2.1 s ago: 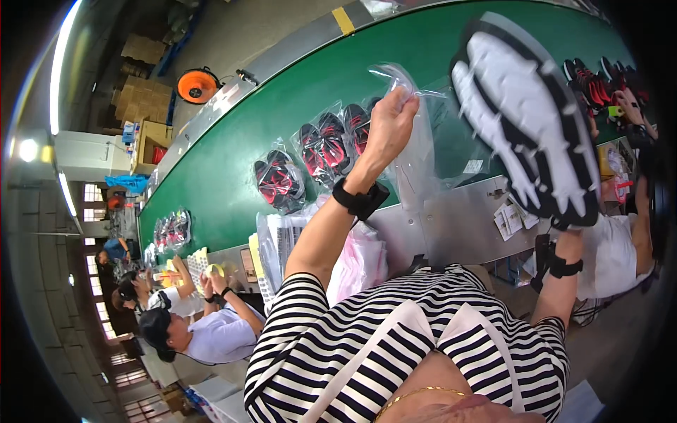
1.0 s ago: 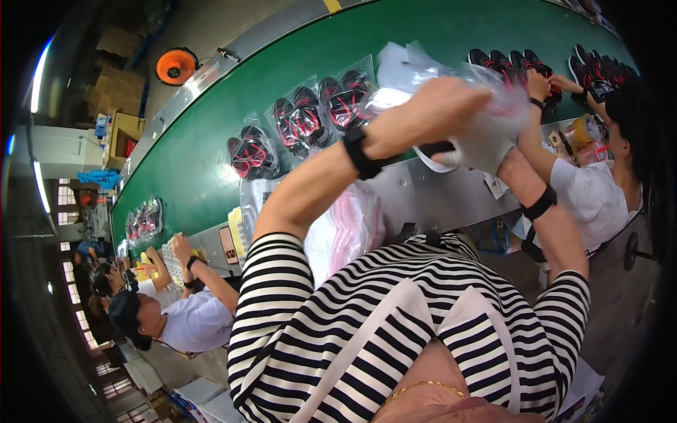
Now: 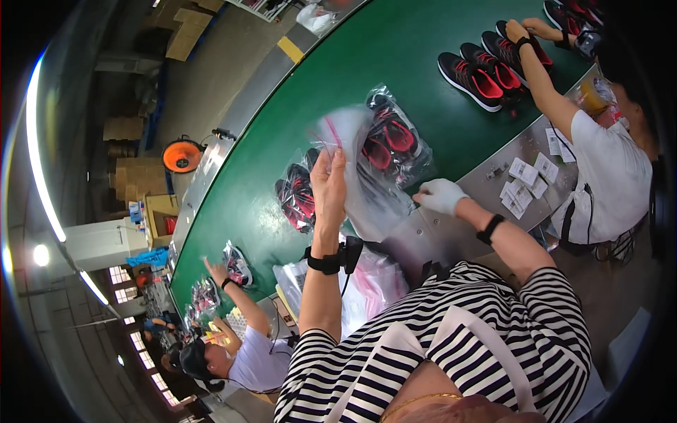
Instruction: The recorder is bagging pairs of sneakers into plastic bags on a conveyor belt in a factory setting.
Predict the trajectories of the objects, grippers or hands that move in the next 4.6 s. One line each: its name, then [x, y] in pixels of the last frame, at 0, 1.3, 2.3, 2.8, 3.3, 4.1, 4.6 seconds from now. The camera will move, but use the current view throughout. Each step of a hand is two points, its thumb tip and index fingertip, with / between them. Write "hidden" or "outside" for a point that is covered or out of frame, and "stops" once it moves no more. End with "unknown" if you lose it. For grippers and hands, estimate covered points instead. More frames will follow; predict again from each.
bundle of clear plastic bags: [358, 174] [373, 162] [387, 145] [409, 132] [405, 180] [429, 199] [415, 144]
pair of black and red sneakers: [478, 77] [478, 77] [496, 72] [482, 133] hidden hidden [373, 145]
clear plastic bag: hidden [407, 173] [419, 144] [445, 131] [444, 187] [394, 155] [371, 141]
left hand: [343, 153]/[348, 150] [338, 134]/[342, 135] [359, 108]/[362, 107] [487, 167]/[484, 164] [494, 200]/[500, 192] [478, 199]/[484, 194] [428, 183]/[418, 183]
right hand: [420, 199]/[421, 191] [406, 203]/[402, 191] [543, 121]/[528, 111] [472, 179]/[491, 162] [447, 228]/[443, 203] [421, 236]/[416, 223] [406, 172]/[407, 156]

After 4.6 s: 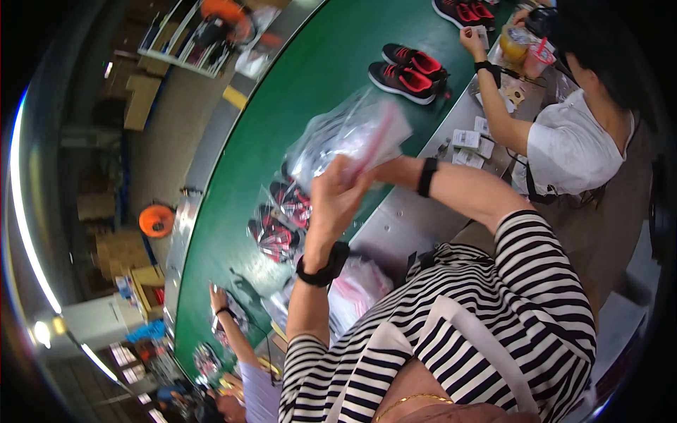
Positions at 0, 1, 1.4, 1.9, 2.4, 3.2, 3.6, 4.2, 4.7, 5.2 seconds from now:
bundle of clear plastic bags: [349, 137] [330, 160] [334, 151] [326, 122] [333, 138] [358, 146] [359, 163] [349, 120] [350, 195] [371, 208]
pair of black and red sneakers: [323, 159] [294, 173] stops
pair of black and red sneakers: [407, 74] [407, 74] [407, 74] [395, 92] [413, 53] [384, 199] [385, 176] [337, 141] [323, 148] [323, 148]
clear plastic bag: [320, 157] [293, 174] stops
clear plastic bag: hidden hidden [361, 143] [358, 137] [367, 137] [380, 152] [381, 160] [337, 141] [324, 143] [324, 143]
left hand: [371, 169]/[363, 172] [310, 154]/[313, 154] [303, 145]/[304, 149] [292, 117]/[295, 123] [306, 116]/[311, 115] [433, 135]/[438, 121] [371, 190]/[369, 180] [360, 147]/[355, 150] [340, 162]/[344, 160] [338, 190]/[345, 201]
right hand: [358, 173]/[355, 159] [379, 167]/[374, 153] [384, 134]/[374, 110] [414, 127]/[415, 111] [490, 68]/[459, 63] [413, 226]/[414, 202] [375, 187]/[379, 173] [337, 145]/[336, 135] [360, 153]/[354, 126] [345, 184]/[358, 170]

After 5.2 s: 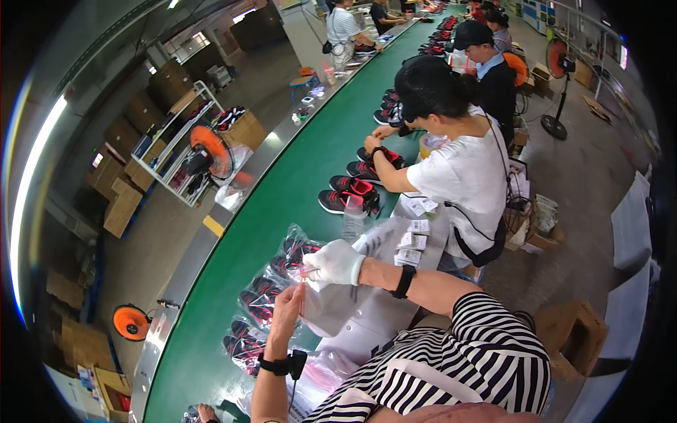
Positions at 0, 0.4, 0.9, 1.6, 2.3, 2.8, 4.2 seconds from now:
bundle of clear plastic bags: [330, 296] [342, 308] [308, 284] [294, 265] [289, 236] [283, 234] [329, 254]
pair of black and red sneakers: [350, 197] [350, 197] [350, 197] [350, 197] [350, 197] [326, 209] [351, 287]
clear plastic bag: hidden hidden hidden [315, 271] [321, 232] [310, 227] [353, 261]
left hand: [302, 285]/[309, 296] [309, 295]/[320, 293] [288, 286]/[298, 280] [293, 270]/[293, 270] [269, 228]/[272, 241] [265, 223]/[271, 235] [368, 237]/[367, 233]
right hand: [307, 276]/[316, 267] [305, 288]/[313, 274] [317, 280]/[327, 282] [332, 270]/[326, 266] [333, 201]/[334, 194] [341, 221]/[349, 214] [357, 302]/[359, 283]

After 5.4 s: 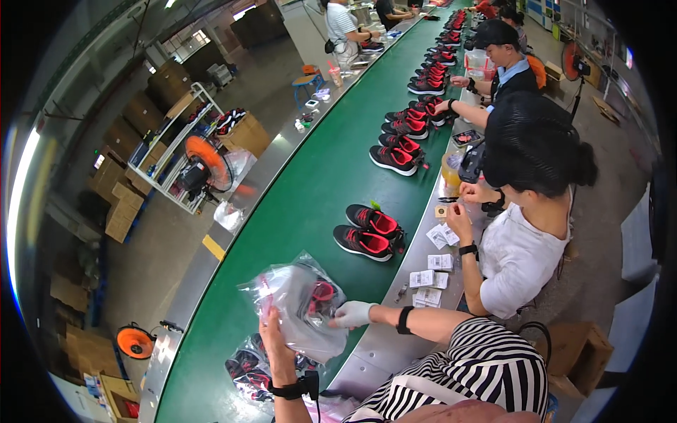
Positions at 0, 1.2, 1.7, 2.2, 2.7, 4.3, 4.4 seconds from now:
bundle of clear plastic bags: [296, 312] [304, 317] [282, 294] [298, 302] [298, 322] [328, 300] [320, 295]
pair of black and red sneakers: [317, 296] hidden [277, 335] stops
pair of black and red sneakers: [369, 233] [369, 233] [369, 233] [354, 250] [360, 303] hidden hidden
clear plastic bag: [315, 288] hidden [276, 334] stops
clear plastic bag: hidden [327, 320] [308, 291] [330, 299] [314, 333] hidden hidden
left hand: [278, 308]/[279, 301] [289, 328]/[288, 326] [259, 298]/[257, 295] [275, 292]/[275, 288] [298, 303]/[296, 296] [354, 310]/[349, 306] [355, 309]/[350, 305]
right hand: [337, 332]/[342, 325] [328, 321]/[327, 308] [350, 261]/[351, 250] [365, 265]/[371, 255] [390, 304]/[395, 297] [346, 313]/[352, 306] [349, 311]/[353, 304]

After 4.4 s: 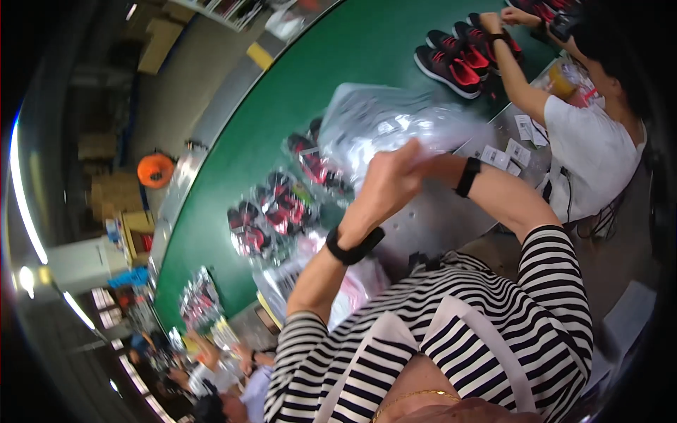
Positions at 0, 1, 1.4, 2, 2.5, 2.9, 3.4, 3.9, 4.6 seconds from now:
bundle of clear plastic bags: [386, 127] [366, 192] [411, 161] [360, 121] [346, 96] [367, 103] [365, 129] [380, 130] [416, 149]
pair of black and red sneakers: [451, 63] [451, 63] [451, 63] [451, 63] [451, 63] [424, 70] [460, 106] [447, 174] [440, 171]
clear plastic bag: hidden [402, 175] [425, 192] [416, 133] [397, 93] [413, 113] [397, 152] [400, 170] [440, 166]
left hand: [423, 163]/[419, 155] [306, 169]/[308, 160] [406, 186]/[406, 181] [345, 123]/[345, 127] [316, 96]/[315, 106] [343, 95]/[339, 98] [345, 103]/[345, 110] [427, 103]/[417, 107] [454, 212]/[461, 207]
right hand: [404, 159]/[411, 152] [443, 137]/[454, 132] [411, 167]/[414, 161] [396, 168]/[401, 164] [440, 84]/[441, 67] [443, 97]/[451, 89] [532, 130]/[519, 117] [442, 184]/[460, 163] [418, 196]/[429, 185]

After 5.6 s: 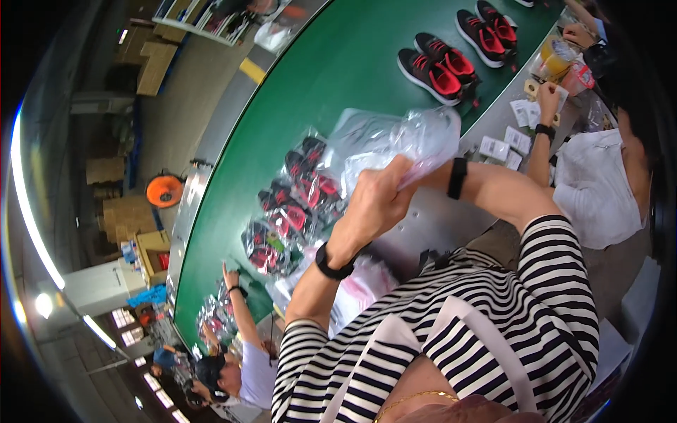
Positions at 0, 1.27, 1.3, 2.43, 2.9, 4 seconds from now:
bundle of clear plastic bags: [391, 146] [360, 174] [371, 165] [341, 137] [345, 144] [412, 187]
pair of black and red sneakers: [437, 69] [437, 69] [437, 69] [420, 79] [423, 147] hidden
clear plastic bag: hidden [403, 196] [403, 196] [393, 141] [377, 167] hidden
left hand: [413, 176]/[412, 168] [340, 174]/[352, 178] [347, 176]/[357, 180] [299, 130]/[311, 136] [307, 126]/[322, 122] [438, 213]/[441, 207]
right hand: [375, 170]/[365, 159] [399, 199]/[389, 186] [400, 202]/[389, 189] [434, 99]/[442, 93] [496, 133]/[483, 121] [418, 205]/[426, 187]

